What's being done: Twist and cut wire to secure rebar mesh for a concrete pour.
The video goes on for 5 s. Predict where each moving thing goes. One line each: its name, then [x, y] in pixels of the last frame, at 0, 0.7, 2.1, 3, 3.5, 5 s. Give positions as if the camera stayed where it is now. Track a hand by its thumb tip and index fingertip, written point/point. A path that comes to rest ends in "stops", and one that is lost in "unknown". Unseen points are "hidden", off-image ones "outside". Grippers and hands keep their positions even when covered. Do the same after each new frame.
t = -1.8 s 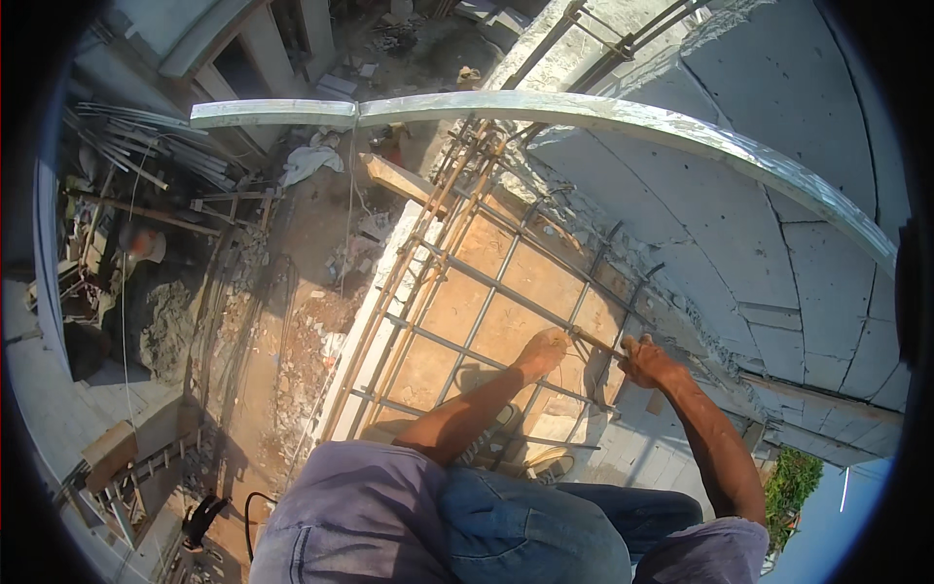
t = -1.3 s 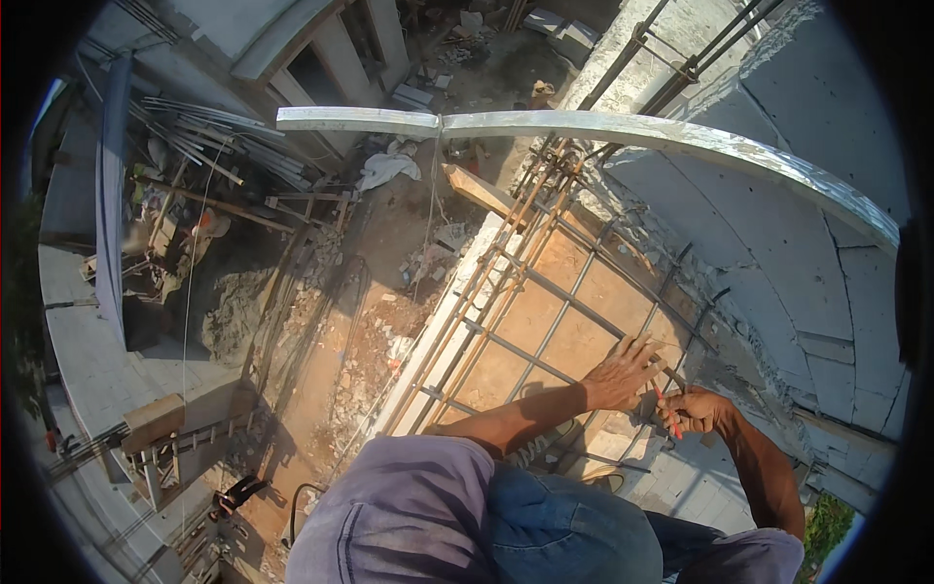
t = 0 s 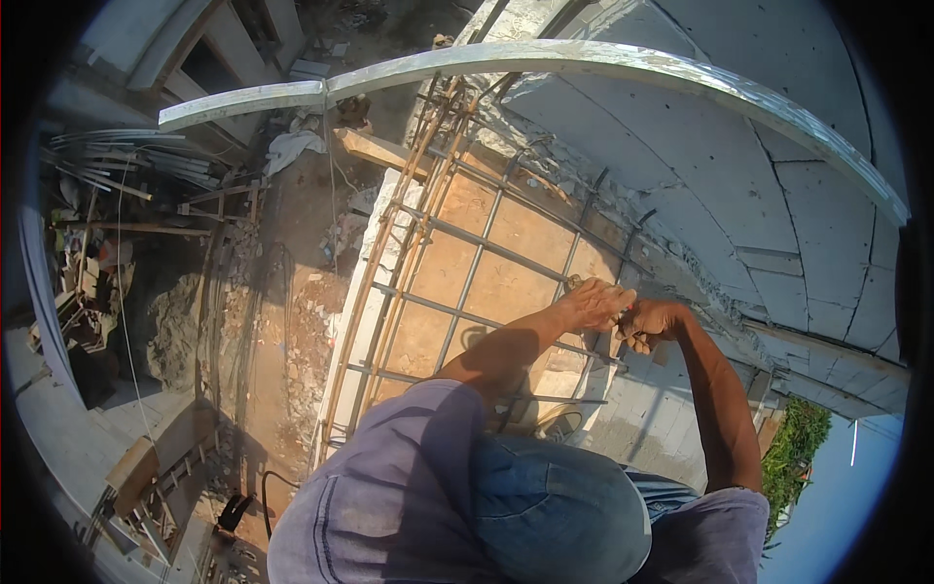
red-handled wire-cutting pincers: [629, 327] [631, 327] [555, 342] stops
left hand: [615, 319]/[625, 297] [612, 320]/[609, 306] [497, 183]/[488, 162] [592, 262]/[593, 261] [643, 346]/[640, 341] [724, 247]/[750, 244]
right hand: [621, 336]/[622, 341] [624, 331]/[626, 339] [654, 419]/[664, 402] [425, 541]/[433, 557] [433, 512]/[432, 517] [526, 524]/[511, 518]

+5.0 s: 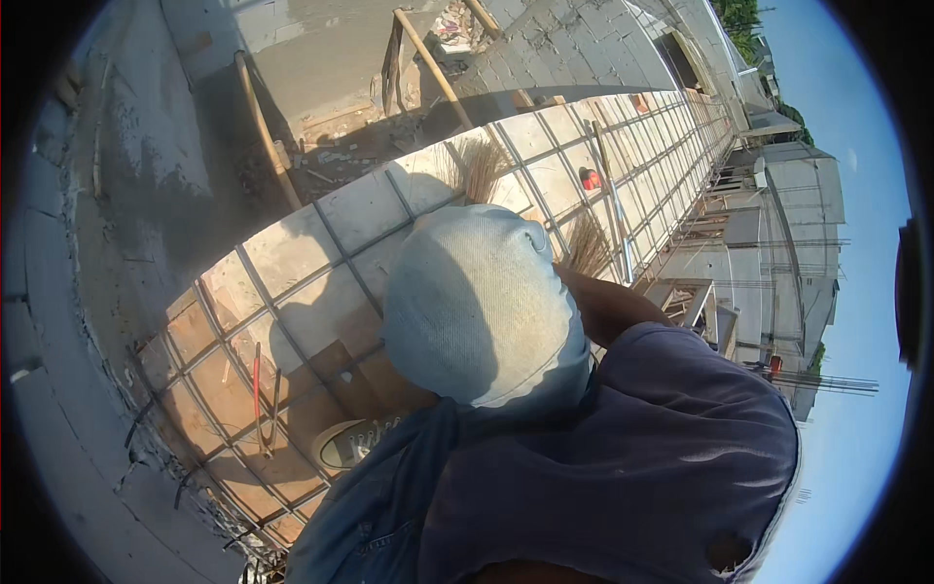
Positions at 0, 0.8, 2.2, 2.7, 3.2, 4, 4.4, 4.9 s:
rebar bender with chrome pipe handle: [611, 197] [577, 189] hidden hidden hidden [138, 571] [143, 572] [144, 563]
left hand: [144, 554]/[125, 559] [102, 395]/[87, 367] unknown
right hand: [436, 289]/[440, 287] [603, 232]/[609, 231] unknown

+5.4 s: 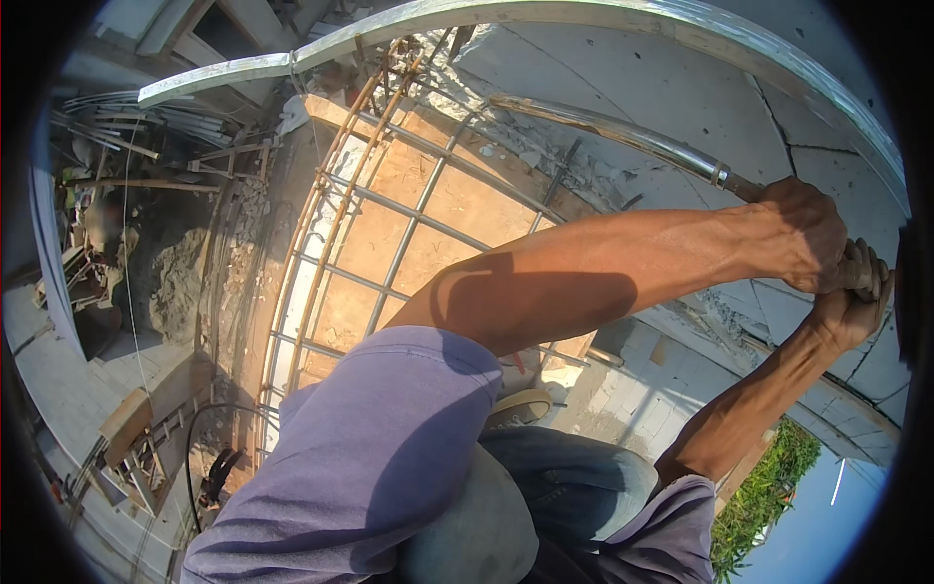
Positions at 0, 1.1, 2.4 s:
rebar bender with chrome pipe handle: [686, 158] [637, 245] [496, 276]
left hand: [846, 287]/[804, 260] [754, 413]/[711, 364] [523, 399]/[506, 382]
right hand: [886, 272]/[877, 284] [835, 348]/[795, 330] [501, 407]/[505, 406]

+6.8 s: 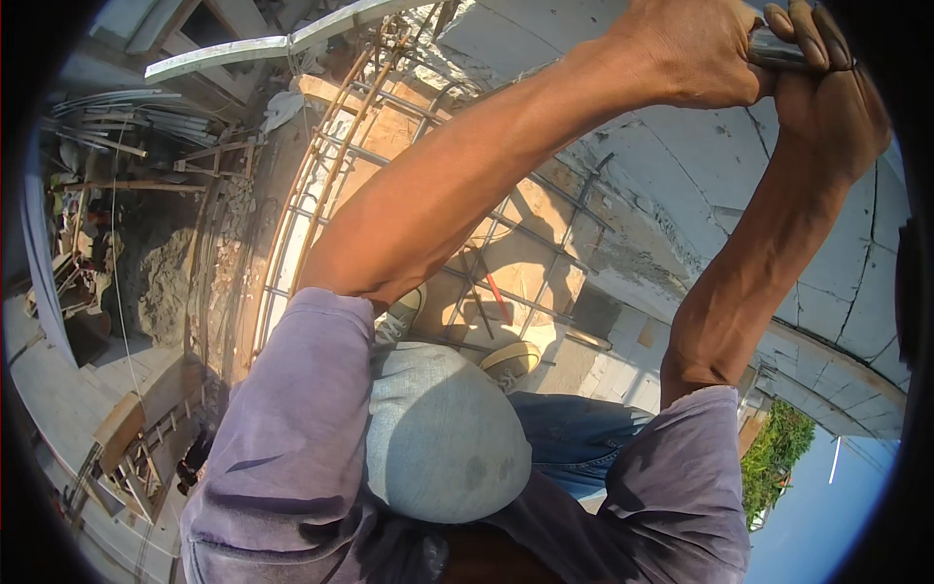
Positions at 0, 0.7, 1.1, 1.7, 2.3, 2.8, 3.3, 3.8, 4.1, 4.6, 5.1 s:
rebar bender with chrome pipe handle: [686, 44] [629, 180] [622, 200] [587, 237] [592, 221] [609, 229] [524, 226] [594, 176] [602, 140] [592, 69] [571, 9]
left hand: [749, 33]/[727, 15] [683, 248]/[686, 231] [677, 264]/[676, 240] [632, 314]/[633, 292] [627, 256]/[634, 232] [601, 243]/[614, 228] [530, 247]/[537, 235] [579, 187]/[599, 179] [584, 149]/[593, 142] [601, 91]/[613, 80] [605, 24]/[598, 32]

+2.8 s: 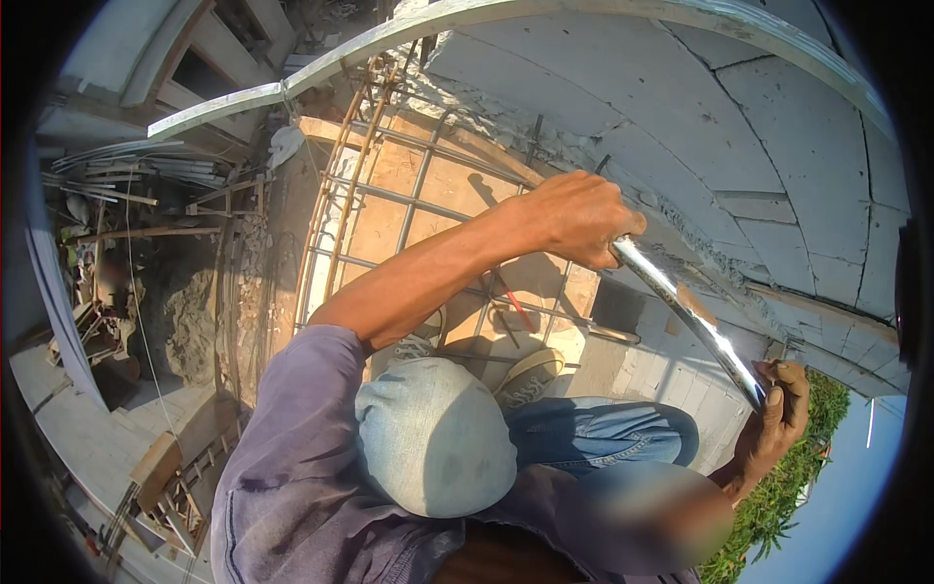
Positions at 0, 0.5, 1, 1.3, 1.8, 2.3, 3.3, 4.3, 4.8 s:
rebar bender with chrome pipe handle: [606, 234] [528, 239] [585, 184] [586, 151] [568, 83] [539, 25] [623, 176] [620, 224] [597, 249]
left hand: [601, 247]/[611, 231] [535, 259]/[541, 246] [574, 195]/[592, 185] [573, 159]/[580, 151] [580, 101]/[591, 87] [575, 33]/[570, 41] [622, 175]/[641, 165] [622, 222]/[637, 223] [601, 253]/[601, 255]
right hand: [782, 388]/[774, 374] [624, 349]/[630, 332] [670, 284]/[663, 311] [691, 198]/[710, 252] [693, 40]/[754, 93] unknown

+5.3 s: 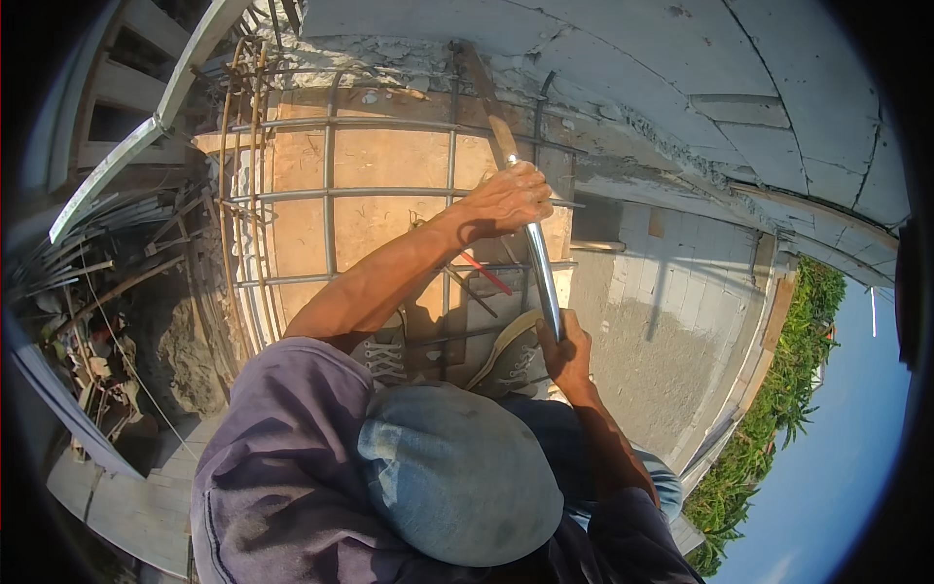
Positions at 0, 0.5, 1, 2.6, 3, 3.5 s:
rebar bender with chrome pipe handle: [527, 207] [525, 200] [510, 207] [482, 92] [534, 70] [658, 216]
left hand: [538, 213]/[534, 212] [538, 240]/[538, 211] [529, 214]/[513, 204] [422, 43]/[460, 46] outside unknown
right hand: [544, 324]/[556, 322] [545, 315]/[557, 310] [529, 311]/[539, 295] [607, 183]/[610, 165] [492, 122]/[500, 93] [651, 189]/[633, 199]

